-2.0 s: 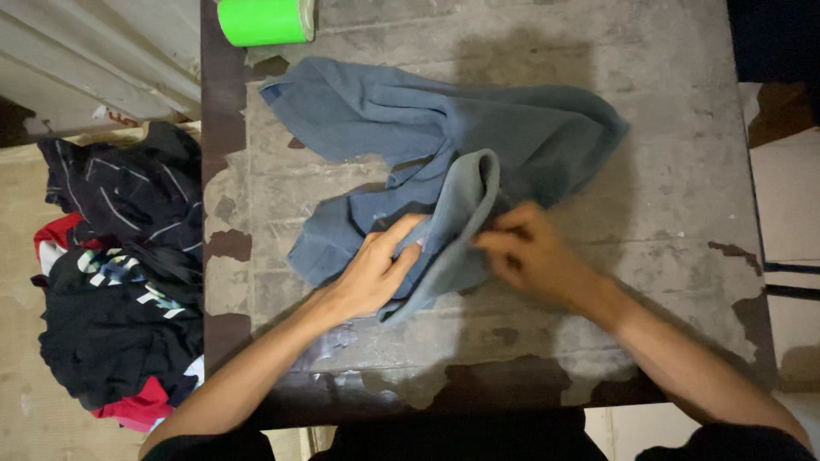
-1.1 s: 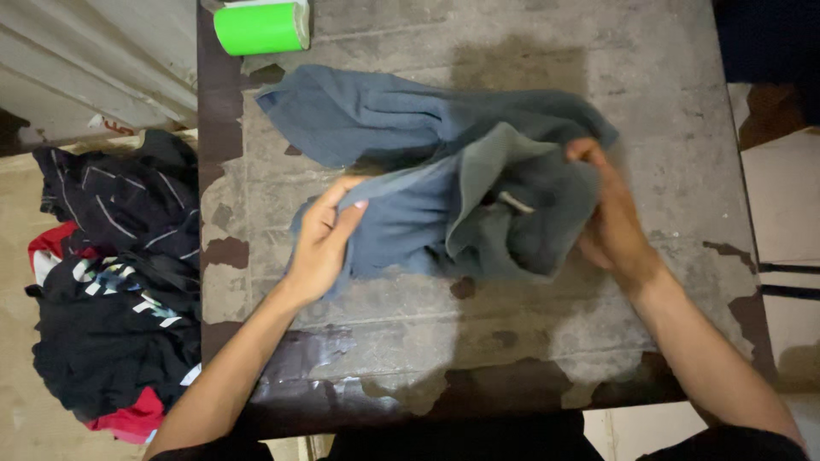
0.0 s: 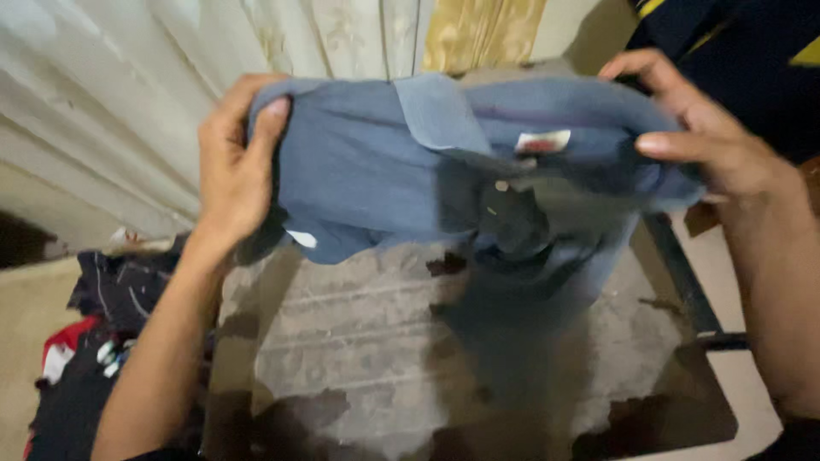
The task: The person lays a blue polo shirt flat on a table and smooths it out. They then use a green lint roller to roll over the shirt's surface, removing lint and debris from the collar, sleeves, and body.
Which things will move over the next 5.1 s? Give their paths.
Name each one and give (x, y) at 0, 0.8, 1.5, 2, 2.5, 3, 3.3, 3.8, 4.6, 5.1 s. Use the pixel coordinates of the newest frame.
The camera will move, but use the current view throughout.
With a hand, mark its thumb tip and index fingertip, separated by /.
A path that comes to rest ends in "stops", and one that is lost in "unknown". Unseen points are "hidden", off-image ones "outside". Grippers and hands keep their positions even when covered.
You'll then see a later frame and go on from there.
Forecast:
blue polo shirt: (461, 192) (481, 179) (481, 255) (454, 216) (451, 230) (448, 232) (444, 232) (441, 218) (427, 211) (437, 212)
left hand: (281, 103)/(292, 93) (313, 118)/(285, 17) (268, 172)/(301, 175) (336, 137)/(340, 111) (393, 129)/(396, 90) (401, 156)/(416, 150) (426, 137)/(425, 117) (415, 111)/(432, 60) (404, 120)/(409, 85) (492, 110)/(521, 77)
right hand: (633, 156)/(613, 85) (679, 122)/(679, 25) (679, 121)/(641, 158) (589, 100)/(591, 86) (527, 125)/(528, 108) (506, 117)/(511, 118) (494, 113)/(501, 97) (495, 86)/(501, 75) (515, 108)/(525, 75) (539, 121)/(556, 107)

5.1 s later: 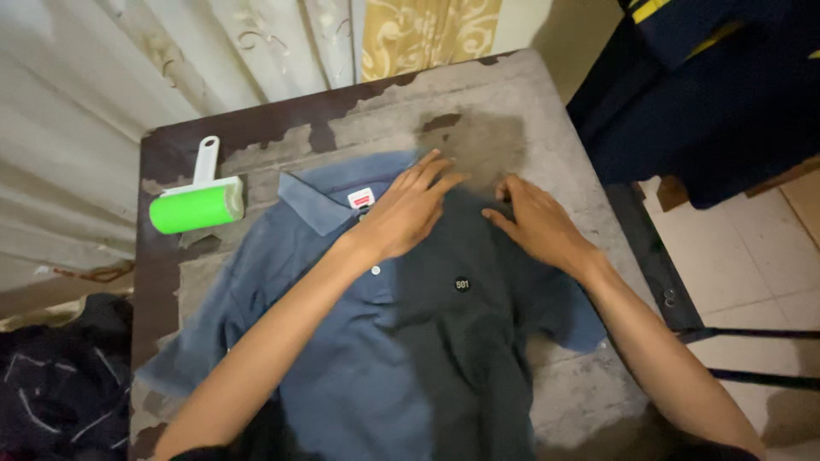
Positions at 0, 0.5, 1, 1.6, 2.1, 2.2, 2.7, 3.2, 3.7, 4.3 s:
blue polo shirt: (391, 327) (388, 319) (395, 322) (397, 304) (399, 304) (396, 298) (395, 293) (419, 302) stops
green lint roller: (197, 200) (197, 200) (197, 200) (197, 200) (197, 200) (197, 200) (197, 200) (197, 200) (301, 203) (413, 280)
left hand: (435, 212)/(461, 175) (451, 194)/(457, 166) (430, 171)/(436, 156) (451, 183)/(460, 156) (463, 197)/(468, 163) (464, 196)/(469, 160) (456, 191)/(463, 163) (270, 200)/(225, 161) (318, 245)/(304, 191) (382, 290)/(389, 243)
right hand: (488, 216)/(504, 196) (520, 213)/(542, 203) (543, 214)/(550, 197) (591, 173)/(614, 159) (623, 163)/(637, 164) (611, 188)/(626, 189) (626, 208)/(644, 184) (504, 212)/(503, 193) (481, 223)/(477, 201) (463, 270)/(458, 257)

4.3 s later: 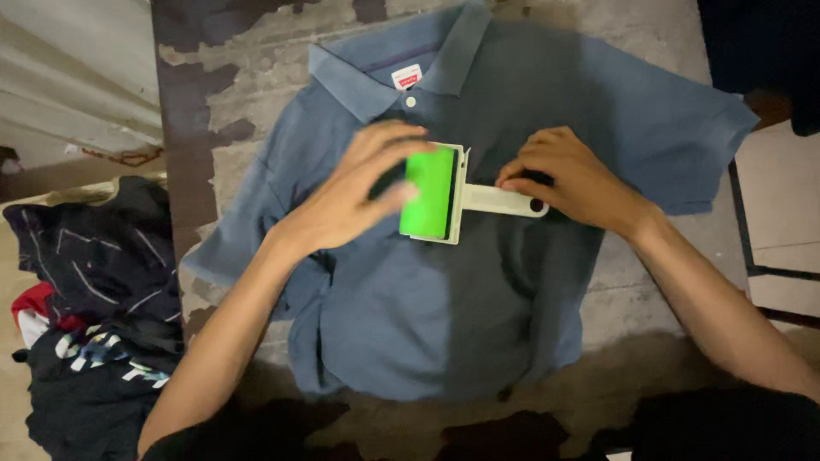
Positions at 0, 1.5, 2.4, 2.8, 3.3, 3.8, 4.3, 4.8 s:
blue polo shirt: (455, 224) hidden (447, 167) (435, 179) (447, 180) (432, 177) (438, 169) (447, 167)
green lint roller: (451, 193) (478, 141) stops
left hand: (414, 202)/(427, 148) (399, 126)/(398, 69) (236, 182)/(215, 162) (171, 127)/(144, 92) (264, 156)/(251, 111) (298, 241)/(271, 242) (344, 294)/(317, 286) (312, 269)/(283, 243)

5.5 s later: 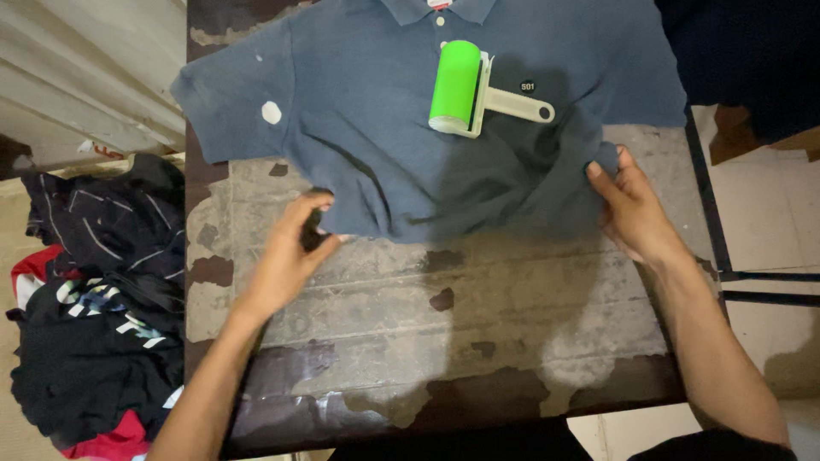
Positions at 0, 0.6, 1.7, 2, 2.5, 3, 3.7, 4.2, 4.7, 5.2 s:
blue polo shirt: (438, 115) (440, 113) (442, 115) (442, 136) (439, 143) (445, 146) (443, 195) (450, 194) (444, 196) (440, 192)
left hand: (342, 241)/(333, 202) (313, 211)/(311, 195) (279, 187)/(274, 165) (264, 180)/(230, 152) (302, 213)/(282, 163) (280, 200)/(258, 154) (271, 263)/(269, 219) (290, 206)/(282, 171) (377, 61)/(360, 24) (378, 40)/outside
right hand: (587, 169)/(579, 156) (580, 189)/(575, 171) (601, 164)/(592, 173) (630, 146)/(612, 148) (605, 194)/(632, 193) (659, 139)/(676, 137) (667, 225)/(686, 201) (633, 167)/(642, 142) (557, 18)/(585, 3) (579, 1)/outside

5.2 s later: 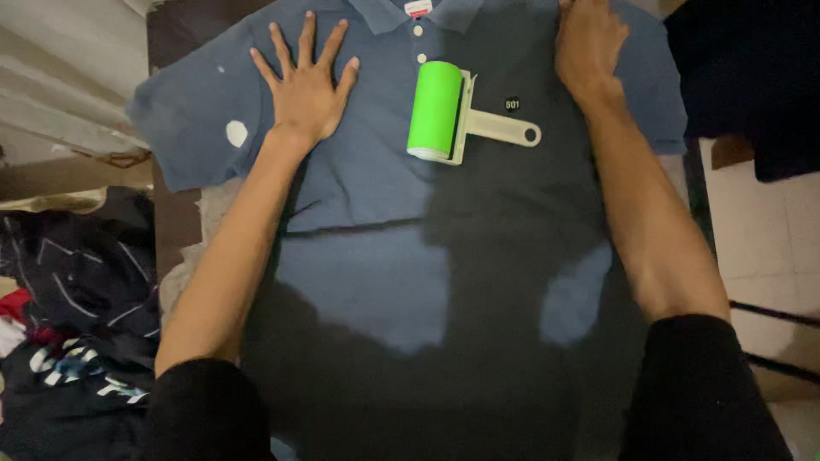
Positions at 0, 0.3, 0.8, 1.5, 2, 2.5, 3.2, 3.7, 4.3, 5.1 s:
blue polo shirt: (429, 218) (439, 217) (452, 213) (438, 192) (422, 183) (434, 189) (442, 200) stops
left hand: (357, 65)/(342, 21) (354, 61)/(341, 18) (408, 77)/(417, 39) outside outside (567, 66)/(596, 53) (599, 108)/(624, 104) (629, 104)/(632, 87) (611, 92)/(651, 96) (627, 110)/(631, 95)
right hand: (574, 13)/(576, 10) outside (560, 28)/outside (652, 6)/(652, 7) (663, 13)/(671, 11) (661, 94)/(695, 69) (608, 276)/(629, 261) (655, 361)/(670, 355) (672, 401)/(684, 390) (673, 413)/(690, 410)

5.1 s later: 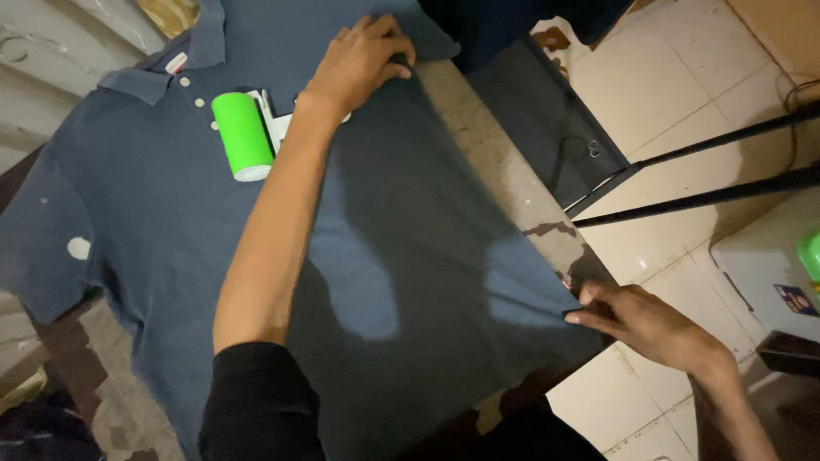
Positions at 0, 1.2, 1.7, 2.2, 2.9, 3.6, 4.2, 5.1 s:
blue polo shirt: (307, 224) (342, 242) stops
left hand: (407, 74)/(405, 59) (343, 326)/(342, 285) (147, 305)/(140, 279) (72, 264)/(42, 241) (168, 280)/(141, 249) (234, 282)/(215, 246) (211, 321)/(190, 286) (316, 338)/(309, 298)
right hand: (569, 321)/(587, 310) (457, 320)/(460, 246) (414, 305)/(408, 257) (236, 350)/(209, 324) (227, 364)/(187, 325) (321, 273)/(302, 230) (412, 205)/(397, 167) (424, 227)/(419, 183)

